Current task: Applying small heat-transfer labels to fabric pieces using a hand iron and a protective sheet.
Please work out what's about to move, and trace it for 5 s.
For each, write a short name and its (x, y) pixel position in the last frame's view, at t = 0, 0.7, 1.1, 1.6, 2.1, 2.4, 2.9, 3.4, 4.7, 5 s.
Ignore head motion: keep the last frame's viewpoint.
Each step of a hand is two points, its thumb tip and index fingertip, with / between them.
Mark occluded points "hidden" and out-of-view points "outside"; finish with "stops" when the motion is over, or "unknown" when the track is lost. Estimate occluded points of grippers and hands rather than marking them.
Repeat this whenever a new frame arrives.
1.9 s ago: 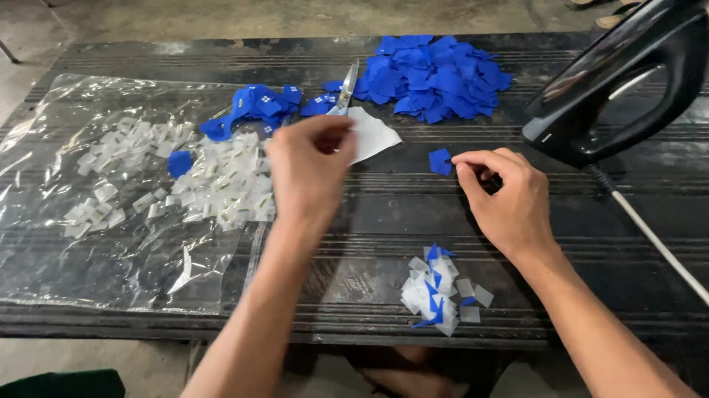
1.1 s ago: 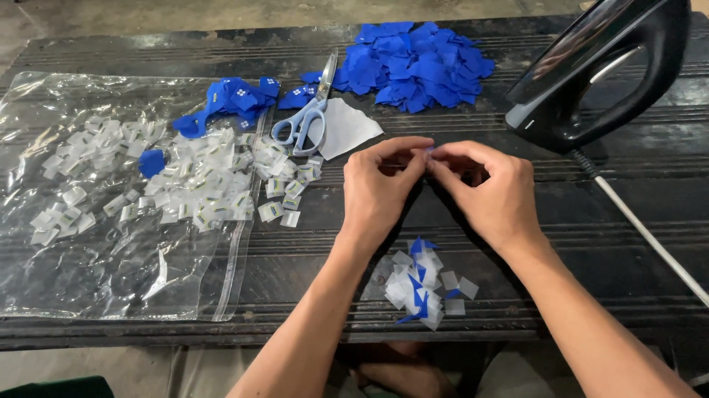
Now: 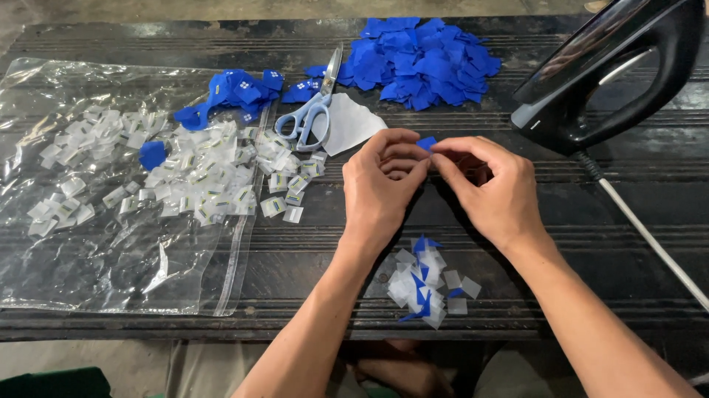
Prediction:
small translucent transfer label: (430, 156) (428, 160) (452, 139) (433, 144) stops
left hand: (424, 163)/(418, 140) (418, 155)/(406, 134) (425, 152)/(428, 144) (424, 164)/(429, 163) stops
right hand: (430, 154)/(431, 147) (428, 165)/(426, 152) (456, 150)/(455, 142) (439, 150)/(436, 138) (430, 152)/(430, 131) (431, 152)/(434, 129) (431, 152)/(435, 132) (434, 152)/(437, 131) (433, 151)/(434, 132) (437, 144)/(437, 129)

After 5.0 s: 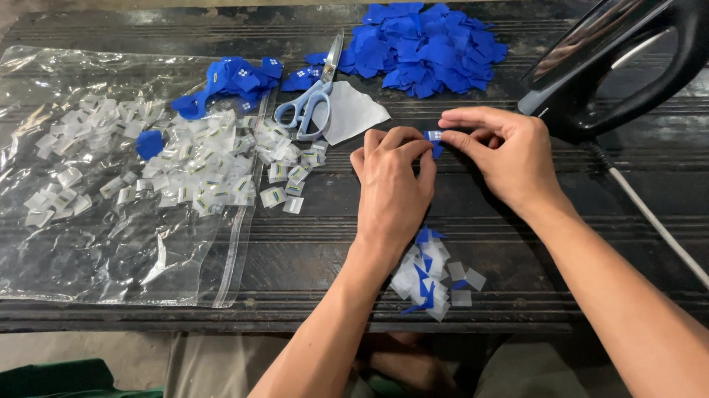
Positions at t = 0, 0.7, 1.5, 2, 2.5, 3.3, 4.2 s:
white protective sheet: (354, 111) (354, 111) (355, 108) (407, 90) (434, 117) (432, 137) (432, 137)
left hand: (428, 155)/(433, 154) (426, 154)/(430, 153) (384, 147)/(380, 136) (428, 145)/(431, 113) (453, 171)/(461, 155) (431, 157)/(410, 135) (433, 156)/(415, 132)
right hand: (441, 132)/(441, 117) (438, 152)/(447, 133) (444, 137)/(449, 130) (483, 101)/(456, 103) (465, 124)/(471, 109) (454, 134)/(458, 119) (453, 138)/(456, 127)

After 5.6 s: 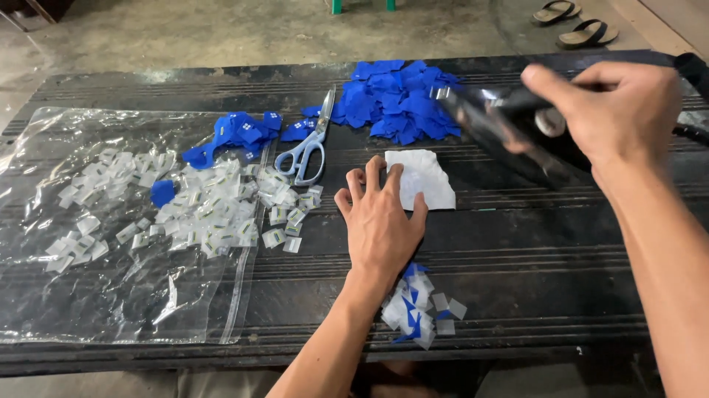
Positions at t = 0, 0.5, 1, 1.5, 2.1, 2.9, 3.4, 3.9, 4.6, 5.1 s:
black hand iron: (545, 130) (525, 159) (522, 161) (522, 161) (517, 164) (524, 127) (551, 100) (556, 111) stops
left hand: (419, 196)/(400, 173) (425, 200)/(399, 169) (425, 201)/(399, 171) (426, 202)/(400, 171) (425, 202)/(399, 172) (427, 202)/(400, 172) (425, 203)/(399, 173) (426, 202)/(401, 173) (413, 217)/(415, 197) (426, 212)/(418, 196)
right hand: (529, 70)/(555, 92) (473, 126)/(518, 136) (470, 129)/(513, 140) (474, 126)/(516, 142) (471, 129)/(511, 148) (523, 72)/(538, 100) (620, 59)/(595, 94) (684, 125)/(673, 109) (459, 165)/(469, 171) (458, 168)/(466, 175)

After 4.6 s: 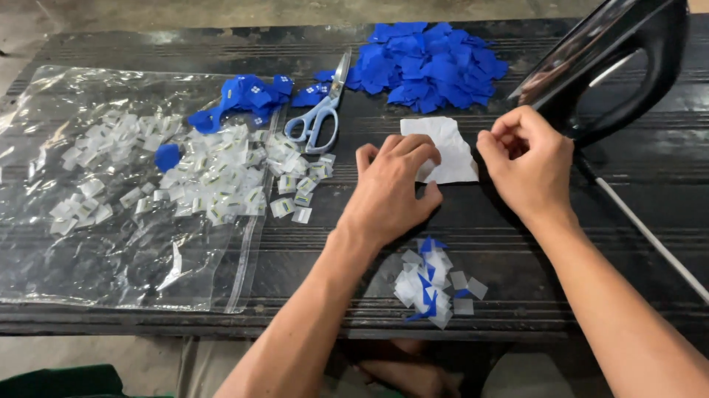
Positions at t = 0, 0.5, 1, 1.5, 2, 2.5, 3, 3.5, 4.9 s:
white protective sheet: (440, 149) (442, 150) (432, 132) (422, 125) (367, 126) (382, 132) (360, 124) stops
left hand: (432, 190)/(436, 168) (446, 185)/(438, 168) (425, 145)/(425, 146) (416, 137)/(413, 137) (404, 137)/(374, 130) (403, 138)/(367, 121) (409, 144)/(370, 131) (404, 142)/(366, 121) (424, 153)/(422, 154)
right hand: (486, 135)/(497, 142) (484, 138)/(494, 146) (463, 151)/(468, 154) (440, 164)/(436, 164) (439, 165)/(437, 163) (442, 164)/(438, 160) (447, 159)/(443, 157) (446, 160)/(442, 156) (433, 163)/(441, 130)

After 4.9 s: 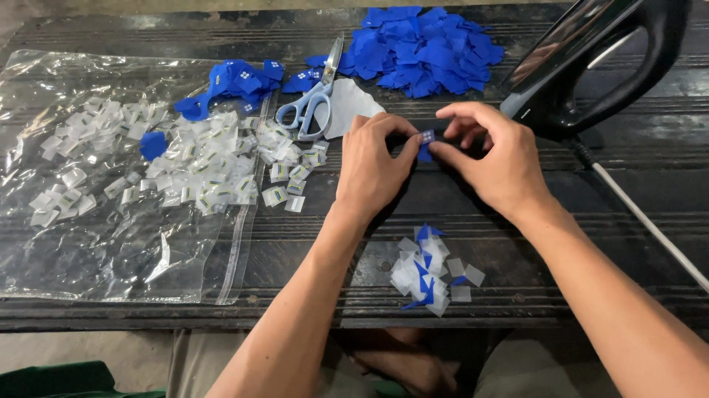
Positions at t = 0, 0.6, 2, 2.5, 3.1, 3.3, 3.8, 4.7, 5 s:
small blue fabric piece: (425, 146) (422, 135) (421, 135) (420, 140) (420, 141) (419, 139) (413, 138) (410, 133) (409, 132)
right hand: (429, 148)/(436, 114) (419, 146)/(426, 137) (422, 143)/(425, 134) (422, 142)/(428, 136) (422, 137)/(427, 133) (421, 130)/(425, 127) (428, 124)/(427, 130) (423, 136)/(424, 124) (421, 137)/(419, 123)

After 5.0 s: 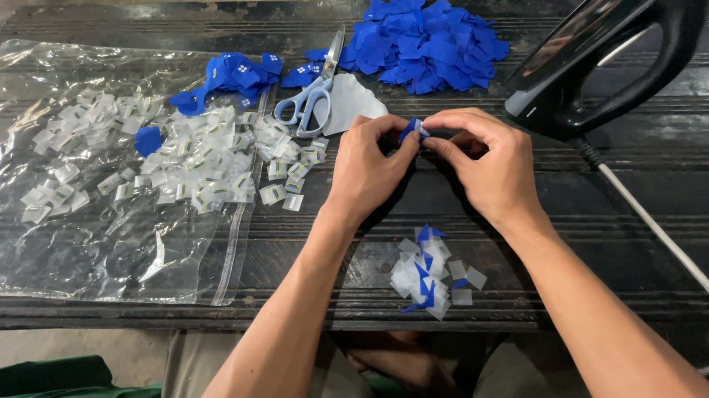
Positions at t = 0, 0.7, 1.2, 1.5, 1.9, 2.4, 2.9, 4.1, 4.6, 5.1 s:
small blue fabric piece: (411, 132) (412, 134) (406, 129) (405, 129) (406, 132) (409, 125) (380, 101) (302, 65) stops
small translucent transfer label: (421, 128) (425, 131) (439, 123) (422, 188) (427, 254) hidden hidden hidden hidden hidden
left hand: (419, 134)/(417, 136) (417, 138)/(416, 137) (405, 129)/(406, 131) (407, 127)/(405, 129) (408, 130)/(406, 133) (408, 126)/(407, 124) (377, 106)/(368, 98) (321, 107)/(304, 99) (337, 117)/(314, 102) (404, 130)/(408, 115)
right hand: (424, 136)/(422, 122) (431, 123)/(426, 117) (448, 121)/(441, 115) (419, 182)/(413, 176) (431, 260)/(421, 251) (431, 180)/(420, 169) (420, 108)/(410, 101) (426, 113)/(413, 104) (430, 114)/(415, 105) (427, 118)/(418, 81)

